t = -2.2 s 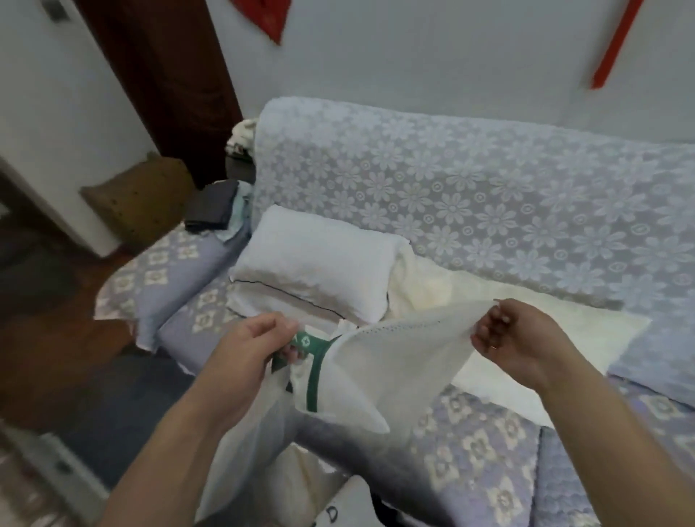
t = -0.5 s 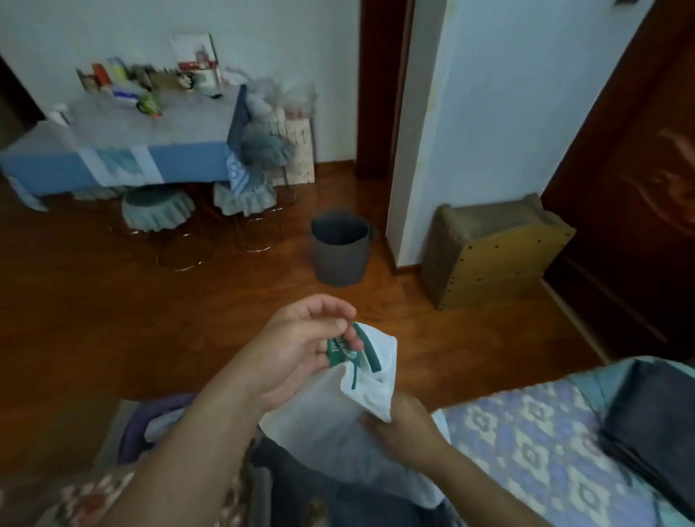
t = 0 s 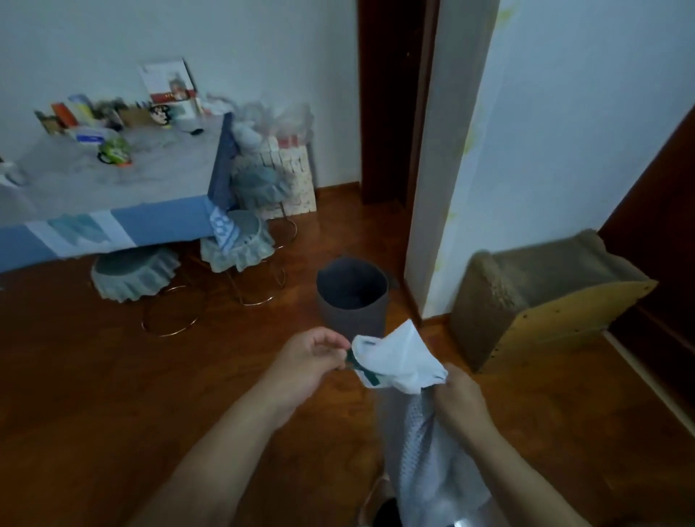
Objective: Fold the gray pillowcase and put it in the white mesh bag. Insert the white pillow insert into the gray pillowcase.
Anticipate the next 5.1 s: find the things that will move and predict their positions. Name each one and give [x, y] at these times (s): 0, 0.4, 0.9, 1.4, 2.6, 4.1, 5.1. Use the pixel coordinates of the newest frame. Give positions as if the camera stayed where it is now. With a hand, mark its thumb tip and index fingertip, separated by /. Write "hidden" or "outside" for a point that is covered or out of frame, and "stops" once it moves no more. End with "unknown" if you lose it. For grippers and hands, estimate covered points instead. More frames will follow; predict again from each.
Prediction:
white mesh bag with green trim: [413, 413] [375, 253] [328, 213] [346, 249] hidden hidden hidden
left hand: [346, 355]/[354, 350] [391, 285]/[359, 244] [325, 205]/[326, 204] [347, 244]/[346, 238] [356, 229]/[358, 234] unknown

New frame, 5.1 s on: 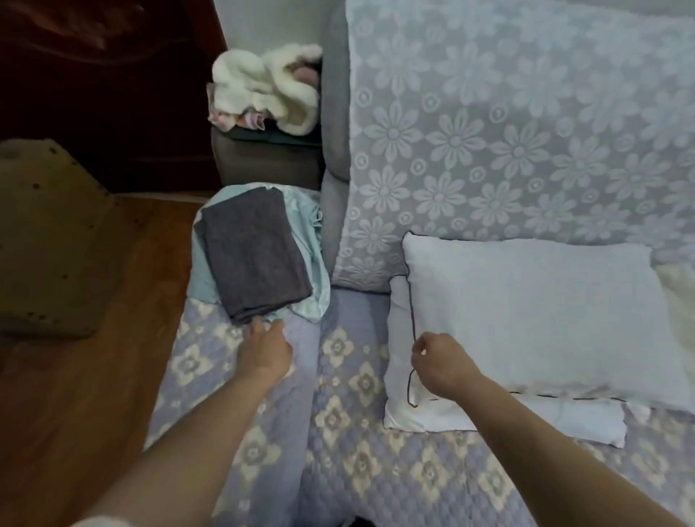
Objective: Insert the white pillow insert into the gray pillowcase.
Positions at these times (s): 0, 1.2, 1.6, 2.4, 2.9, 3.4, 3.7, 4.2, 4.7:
gray pillowcase: [254, 253] [536, 417] [561, 365] [558, 313] [655, 267] [540, 353] [543, 346] [577, 320] [549, 318]
left hand: [285, 341]/[279, 324] outside outside [443, 271]/[413, 258] [580, 393]/[629, 398] [516, 504]/[526, 488] [575, 482]/[582, 459] [680, 418]/outside [519, 339]/[526, 329]
right hand: [421, 351]/[417, 354] outside outside outside outside outside [690, 500]/[669, 481] outside/[688, 408] outside

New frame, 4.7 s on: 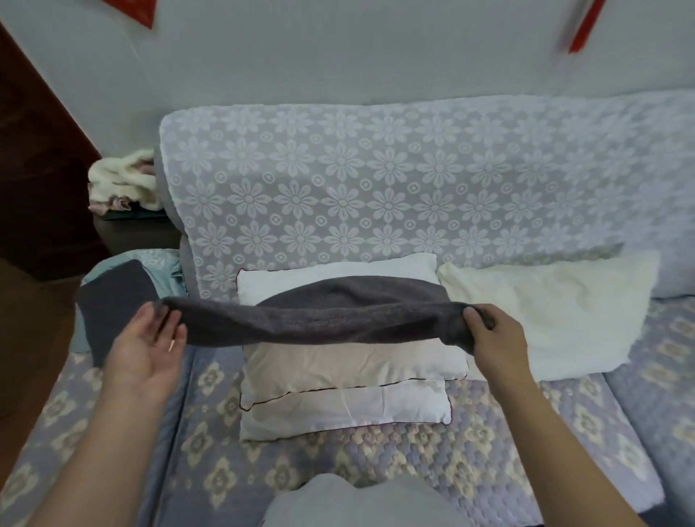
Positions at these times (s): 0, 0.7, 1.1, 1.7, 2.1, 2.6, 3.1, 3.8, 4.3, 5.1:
gray pillowcase: [331, 315] [326, 276] [334, 361] [338, 349] [333, 358] [405, 385] [399, 402] [356, 453] [364, 478] [341, 434]
left hand: [156, 308]/[157, 301] [181, 361]/[173, 352] [220, 474]/[226, 466] [256, 414]/[264, 412] [390, 371]/[388, 361] [358, 401]/[353, 388] [268, 438]/[275, 427] [355, 417]/[357, 407] [361, 442]/[367, 437] [236, 385]/[236, 380]
right hand: [470, 312]/[462, 316] [490, 289]/[484, 310] [444, 380]/[444, 387] [418, 312]/[426, 312] [428, 374]/[407, 338] [472, 317]/[463, 309] [538, 355]/[520, 337] [363, 414]/[368, 410] [374, 427]/[381, 445] [481, 403]/[490, 411]

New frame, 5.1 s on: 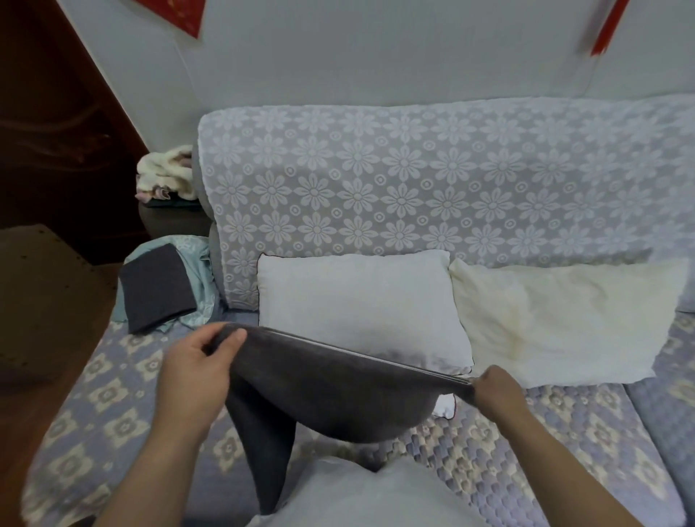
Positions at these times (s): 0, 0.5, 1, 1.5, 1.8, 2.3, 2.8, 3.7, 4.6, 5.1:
gray pillowcase: [331, 391] [344, 397] [329, 407] [338, 405] [343, 410] [299, 388] [250, 378] [171, 363] [194, 365] [216, 359]
left hand: [239, 329]/[240, 327] [194, 378]/[207, 370] [304, 375]/[306, 378] [323, 376]/[305, 345] [291, 368]/[299, 348] [292, 428]/[278, 427] [244, 423]/[239, 408] [153, 343]/[164, 332] [194, 363]/[201, 346] [193, 355]/[213, 335]
right hand: [474, 386]/[482, 393] [517, 387]/[518, 396] [341, 405]/[350, 412] [339, 369]/[349, 380] [350, 337]/[362, 336] [352, 362]/[325, 328] [311, 336]/[292, 322] [225, 348]/[202, 339] [204, 342]/[194, 329] [219, 334]/[215, 330]

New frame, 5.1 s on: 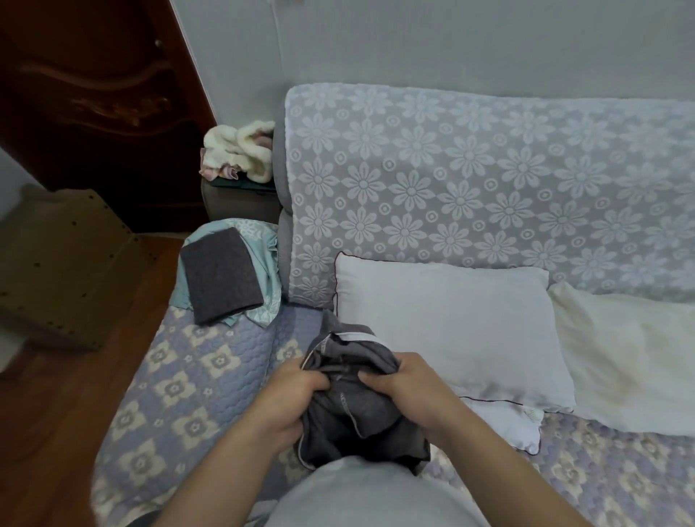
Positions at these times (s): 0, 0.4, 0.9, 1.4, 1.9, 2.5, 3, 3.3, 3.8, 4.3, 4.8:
gray pillowcase: [356, 404] [358, 403] [302, 416] [294, 408] [316, 399] [334, 394] [370, 420] [367, 423] [376, 414] [381, 403] [300, 410]
white pillow insert with red piping: [451, 329] [451, 329] [418, 340] [448, 374] [438, 401] [488, 414] [505, 415] [505, 412] [503, 412] [504, 413] [464, 393]
left hand: [326, 395]/[346, 371] [344, 399]/[361, 367] [267, 413]/[280, 396] [251, 390]/[255, 383] [300, 361]/[287, 357] [334, 404]/[343, 382] [373, 416]/[355, 394] [353, 404]/[360, 380] [371, 403]/[360, 369] [414, 424]/[369, 364] [264, 373]/[280, 373]
right hand: [359, 375]/[353, 368] [361, 381]/[356, 377] [370, 261]/[385, 269] [413, 323]/[444, 318] [413, 329]/[429, 337] [396, 413]/[397, 412] [390, 412]/[385, 411] [401, 404]/[391, 405] [403, 396]/[394, 395] [403, 399]/[394, 395] [453, 331]/[447, 333]

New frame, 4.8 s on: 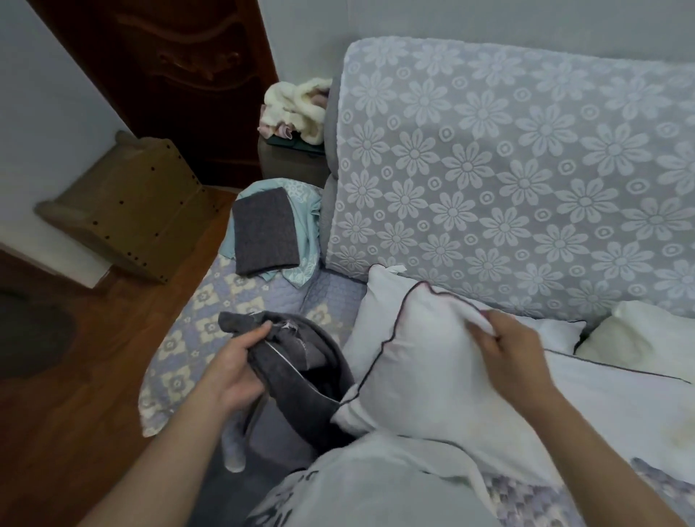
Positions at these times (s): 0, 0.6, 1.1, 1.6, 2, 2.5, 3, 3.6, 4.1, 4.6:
gray pillowcase: [302, 369] [310, 370] [301, 364] [310, 353] [320, 345] [329, 363] [367, 358] [405, 364] [411, 359] [431, 339]
white pillow insert with red piping: [478, 391] [486, 312] [487, 299] [488, 307] [491, 316] [491, 323] [499, 319] [513, 323] [508, 327] [551, 311]
left hand: [274, 328]/[290, 331] [303, 318]/[313, 321] [294, 316]/[297, 318] [302, 302]/[308, 302] [304, 360]/[331, 325] [319, 343]/[346, 327] [381, 350]/[372, 308] [417, 353]/[400, 308] [414, 352]/[394, 306] [441, 298]/[448, 264]
right hand: [472, 323]/[466, 325] [621, 201]/[603, 242] [618, 193]/[603, 241] [601, 204]/[596, 249] [588, 213]/[580, 245] [614, 216]/[591, 243] [621, 226]/[594, 242] [637, 239]/[616, 275] [624, 248]/[601, 282] [664, 199]/[669, 201]

